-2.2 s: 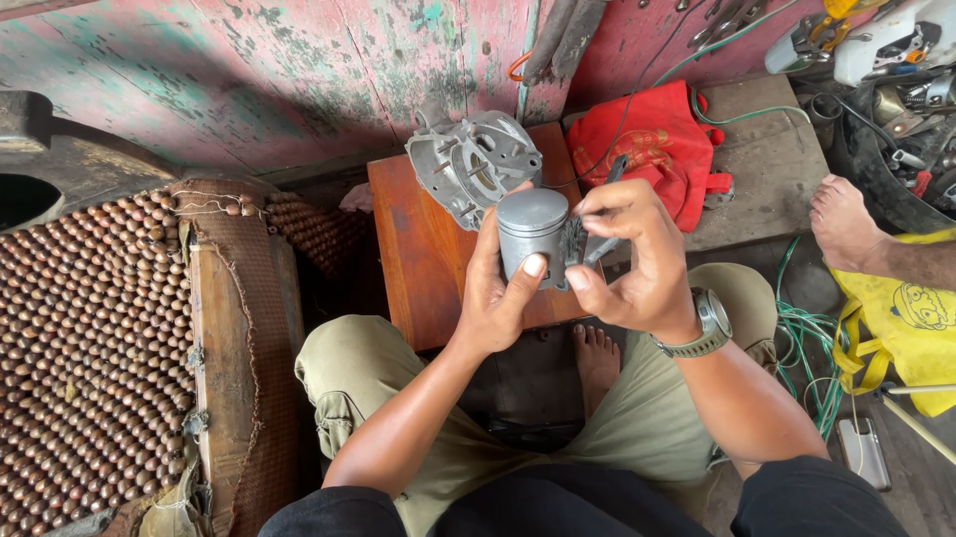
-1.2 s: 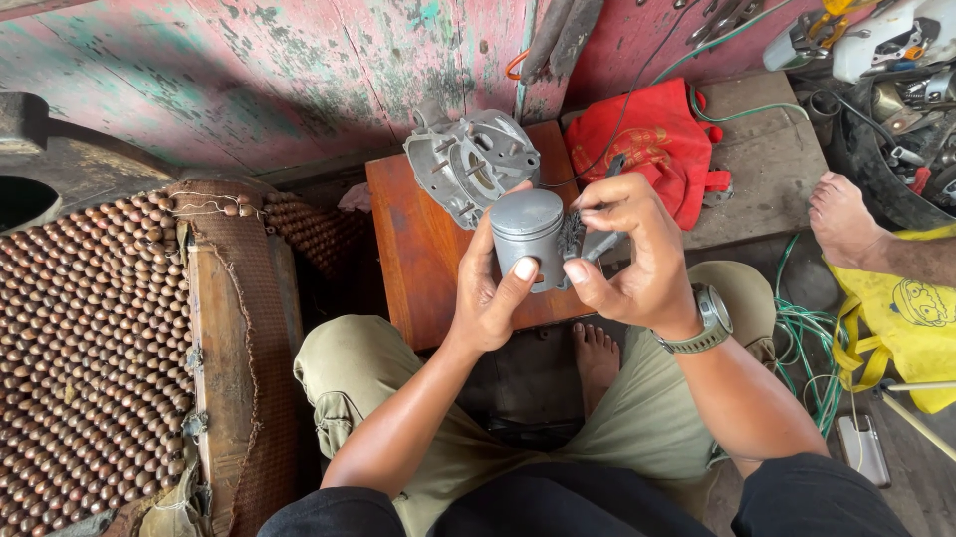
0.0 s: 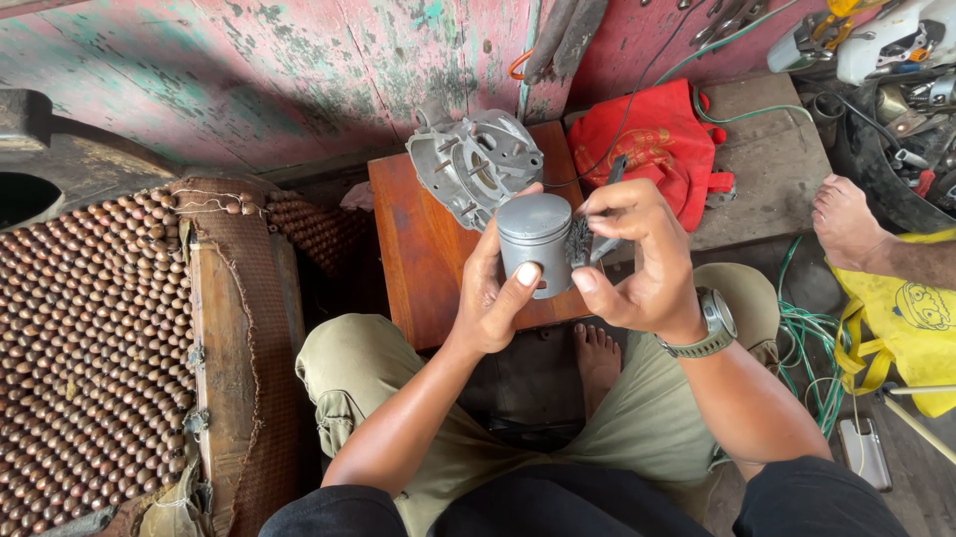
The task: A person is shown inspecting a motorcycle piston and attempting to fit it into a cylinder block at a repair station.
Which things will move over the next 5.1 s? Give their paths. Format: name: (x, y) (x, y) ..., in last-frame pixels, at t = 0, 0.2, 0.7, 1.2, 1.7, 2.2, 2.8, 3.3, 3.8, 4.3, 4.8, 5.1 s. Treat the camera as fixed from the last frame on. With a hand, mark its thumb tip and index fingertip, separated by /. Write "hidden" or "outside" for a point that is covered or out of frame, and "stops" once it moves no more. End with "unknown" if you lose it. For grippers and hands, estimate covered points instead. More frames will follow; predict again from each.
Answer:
right hand: (571, 269)/(591, 227) (577, 248)/(597, 215) (572, 265)/(592, 226) (577, 250)/(592, 213) (575, 274)/(594, 229) (581, 259)/(596, 217) (578, 255)/(594, 216) (573, 272)/(592, 228) (574, 256)/(591, 217) (575, 254)/(588, 216) (576, 268)/(591, 226) (577, 271)/(594, 224)

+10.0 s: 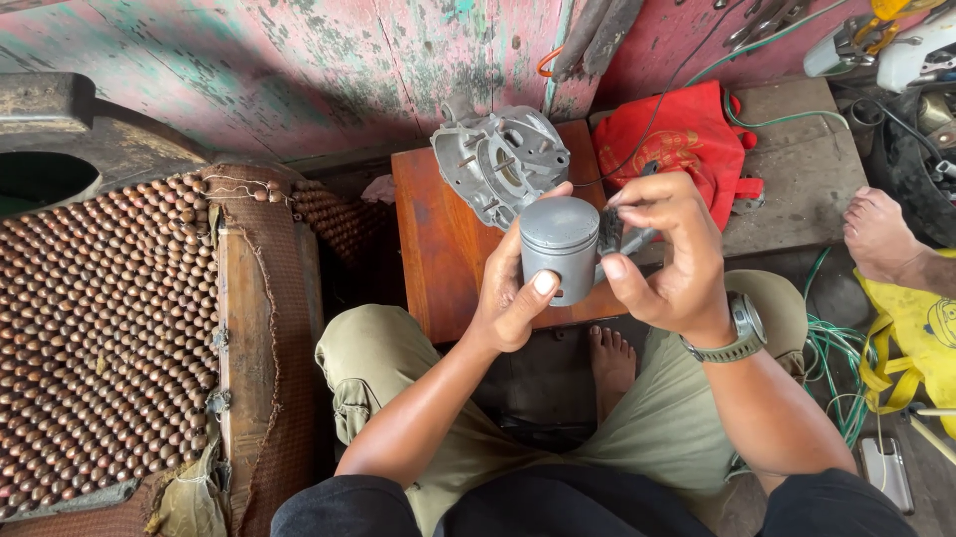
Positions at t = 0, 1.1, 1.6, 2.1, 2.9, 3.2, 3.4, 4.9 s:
right hand: (606, 255)/(624, 215) (605, 266)/(623, 222) (605, 266)/(622, 223) (608, 253)/(623, 213) (601, 274)/(623, 228) (600, 265)/(621, 224) (607, 255)/(624, 217) (604, 258)/(622, 217)

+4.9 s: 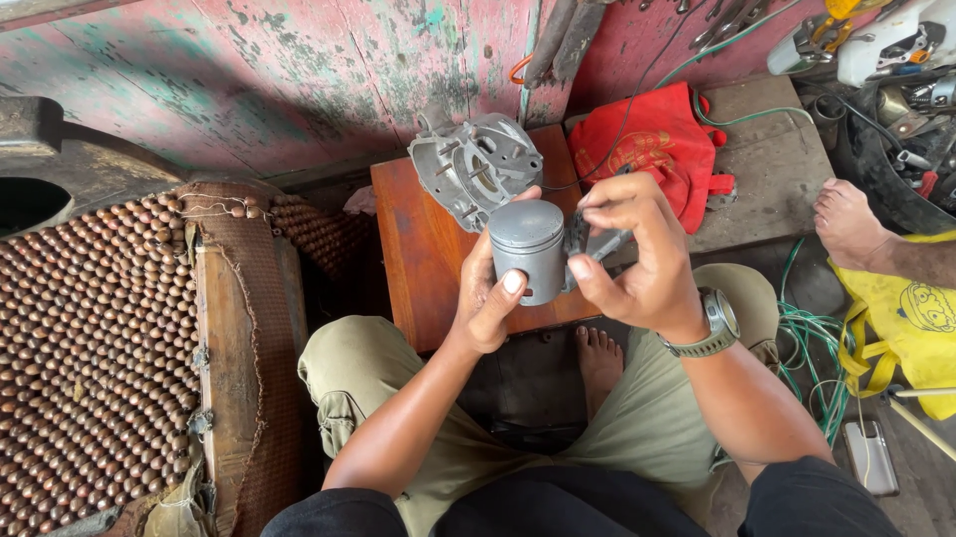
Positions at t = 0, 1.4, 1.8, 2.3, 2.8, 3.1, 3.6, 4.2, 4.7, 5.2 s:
right hand: (572, 258)/(589, 218) (569, 266)/(590, 224) (567, 263)/(586, 222) (572, 268)/(590, 224) (571, 249)/(589, 214) (572, 252)/(590, 215) (570, 277)/(591, 232) (571, 275)/(592, 230) (572, 254)/(591, 217) (568, 274)/(589, 232)

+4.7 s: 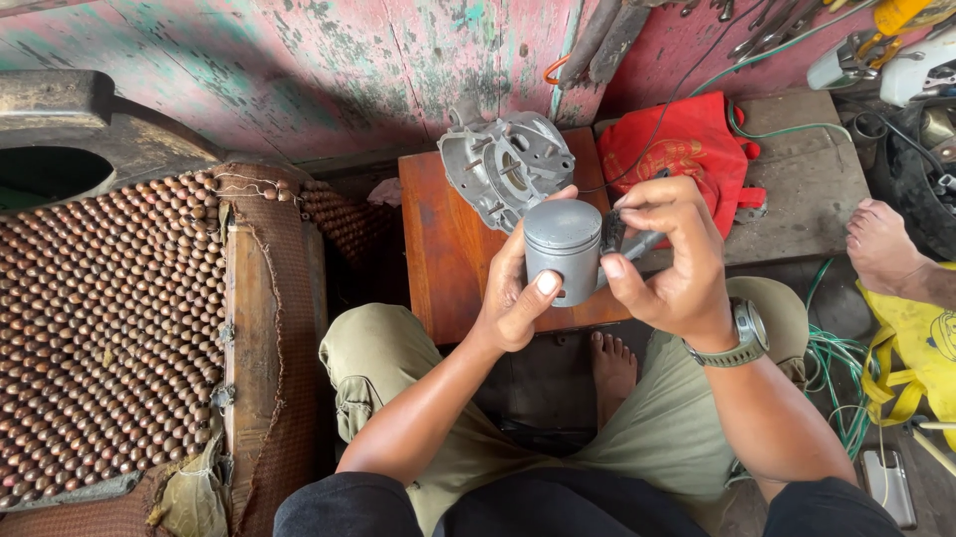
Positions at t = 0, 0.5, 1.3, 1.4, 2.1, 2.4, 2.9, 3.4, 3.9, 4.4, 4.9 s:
left hand: (552, 279)/(568, 204) (549, 275)/(567, 203) (550, 277)/(568, 203) (550, 277)/(568, 203) (547, 277)/(568, 205) (549, 278)/(569, 205) (548, 280)/(569, 206) (548, 277)/(570, 206) (552, 281)/(569, 205) (554, 279)/(572, 206) (556, 275)/(559, 185)
right hand: (606, 253)/(627, 218) (600, 273)/(624, 233) (605, 258)/(623, 219) (600, 274)/(621, 231) (602, 275)/(622, 233) (600, 274)/(622, 231) (605, 256)/(623, 218) (600, 278)/(621, 232) (607, 260)/(626, 222) (606, 273)/(627, 230) (611, 259)/(637, 232)

